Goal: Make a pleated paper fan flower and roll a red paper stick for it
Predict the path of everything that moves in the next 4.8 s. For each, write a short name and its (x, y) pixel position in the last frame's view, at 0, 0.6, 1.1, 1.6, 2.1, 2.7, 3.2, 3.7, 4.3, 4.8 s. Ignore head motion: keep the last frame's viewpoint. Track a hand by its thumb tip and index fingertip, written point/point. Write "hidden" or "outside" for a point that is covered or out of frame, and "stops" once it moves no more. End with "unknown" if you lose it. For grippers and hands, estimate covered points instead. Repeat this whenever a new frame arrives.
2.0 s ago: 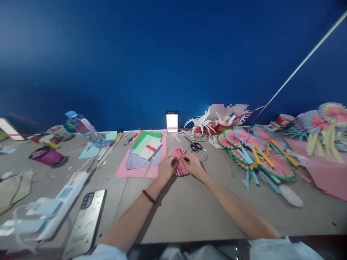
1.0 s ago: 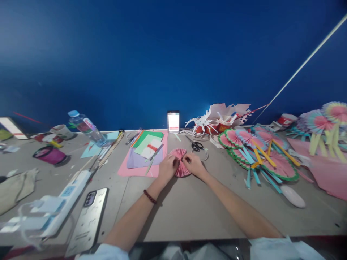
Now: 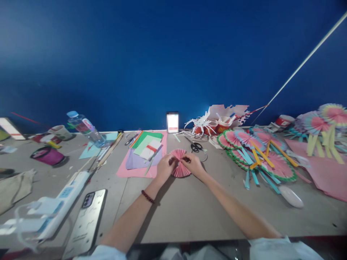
left hand: (176, 160)/(177, 161) (177, 159)/(179, 159) (179, 161)/(181, 156) (179, 159)/(183, 157) (179, 159)/(182, 157) (178, 159)/(178, 155) stops

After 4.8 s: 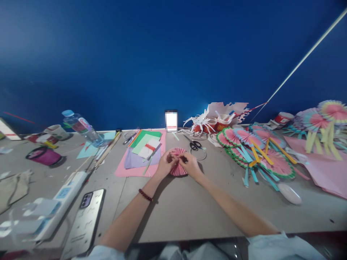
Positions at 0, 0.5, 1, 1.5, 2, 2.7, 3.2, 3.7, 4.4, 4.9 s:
left hand: (180, 158)/(176, 153) (178, 159)/(175, 153) (177, 158)/(176, 153) (177, 158)/(175, 153) (177, 157)/(175, 153) (175, 158)/(176, 154) (175, 160)/(176, 160) stops

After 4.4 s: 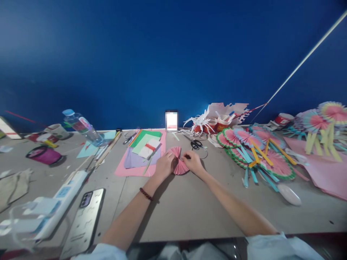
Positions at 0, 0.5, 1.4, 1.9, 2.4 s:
left hand: (175, 159)/(176, 162) (173, 159)/(175, 160) (176, 154)/(173, 154) (178, 154)/(176, 156) (177, 155)/(172, 156)
right hand: (183, 157)/(184, 160) (183, 155)/(183, 158) (177, 159)/(177, 159) (176, 159)/(178, 163) (174, 159)/(178, 164)

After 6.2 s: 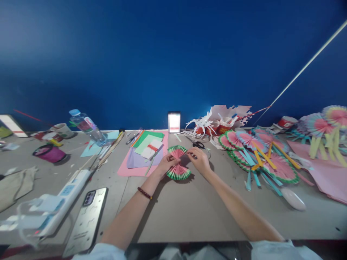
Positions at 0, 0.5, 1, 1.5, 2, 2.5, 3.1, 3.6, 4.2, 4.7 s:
pink pleated paper fan with green edge: (178, 162) (174, 155) (173, 154) (171, 153) (173, 154) (175, 155) stops
left hand: (181, 160)/(180, 156) (175, 153)/(171, 152) (173, 152)/(169, 150) (171, 151)/(169, 149) (173, 152)/(169, 150) (176, 153)/(170, 155) (175, 153)/(165, 155) (176, 154)/(169, 153) (178, 158)/(173, 155) (177, 156)/(172, 155)
right hand: (188, 153)/(185, 154) (186, 157)/(182, 158) (181, 157)/(181, 157) (180, 161)/(179, 155) (182, 158)/(181, 155) (187, 154)/(183, 156) (185, 156)/(183, 156) (187, 155)/(184, 156) (187, 155)/(184, 156) (185, 157)/(183, 158)

